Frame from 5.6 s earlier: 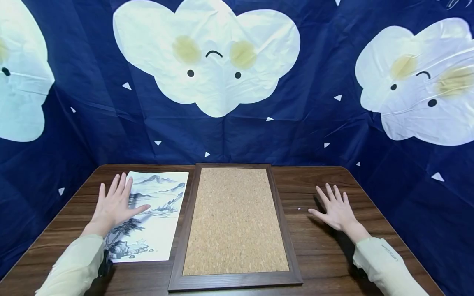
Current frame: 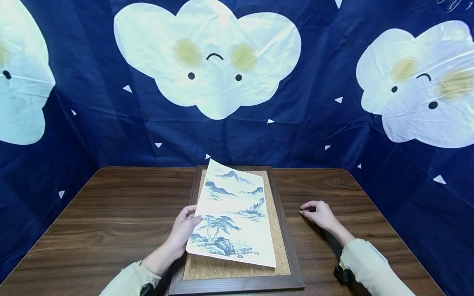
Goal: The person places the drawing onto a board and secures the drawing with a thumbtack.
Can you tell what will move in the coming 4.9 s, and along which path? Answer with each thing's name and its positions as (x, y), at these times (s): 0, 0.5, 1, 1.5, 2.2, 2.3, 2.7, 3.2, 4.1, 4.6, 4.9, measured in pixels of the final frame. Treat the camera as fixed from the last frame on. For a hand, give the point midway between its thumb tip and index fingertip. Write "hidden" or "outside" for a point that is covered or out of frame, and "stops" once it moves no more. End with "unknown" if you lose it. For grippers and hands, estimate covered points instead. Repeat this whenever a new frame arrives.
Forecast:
small metal thumbtack: (301, 211) (301, 211) (301, 211) (301, 211) (301, 211) (301, 211) (300, 212) (298, 208) (284, 206) (277, 202) (274, 200)
left hand: (193, 214) (197, 223) (198, 228) (198, 229) (196, 231) (196, 231) (191, 225) (175, 209) (180, 218) stops
right hand: (296, 211) (296, 211) (295, 211) (295, 212) (295, 211) (295, 211) (295, 211) (293, 209) (279, 207) (272, 204) (268, 201)

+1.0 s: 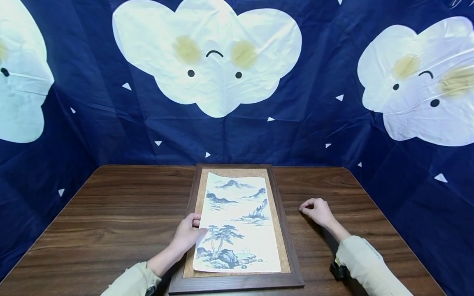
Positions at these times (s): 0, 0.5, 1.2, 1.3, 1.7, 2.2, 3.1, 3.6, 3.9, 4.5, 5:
small metal thumbtack: (300, 210) (300, 210) (300, 210) (300, 210) (300, 210) (298, 207) (285, 205) (277, 201) (274, 199) (264, 191) (255, 184)
left hand: (198, 226) (198, 227) (196, 229) (196, 229) (191, 224) (175, 208) (180, 216) stops
right hand: (295, 210) (295, 210) (295, 210) (295, 210) (295, 210) (293, 207) (279, 206) (272, 203) (268, 200) (258, 192) (249, 186)

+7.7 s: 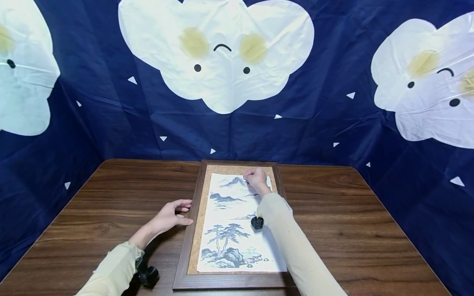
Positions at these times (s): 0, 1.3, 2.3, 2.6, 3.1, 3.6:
right hand: (239, 178) (239, 177) (238, 177) (239, 177) (247, 176) (276, 185)

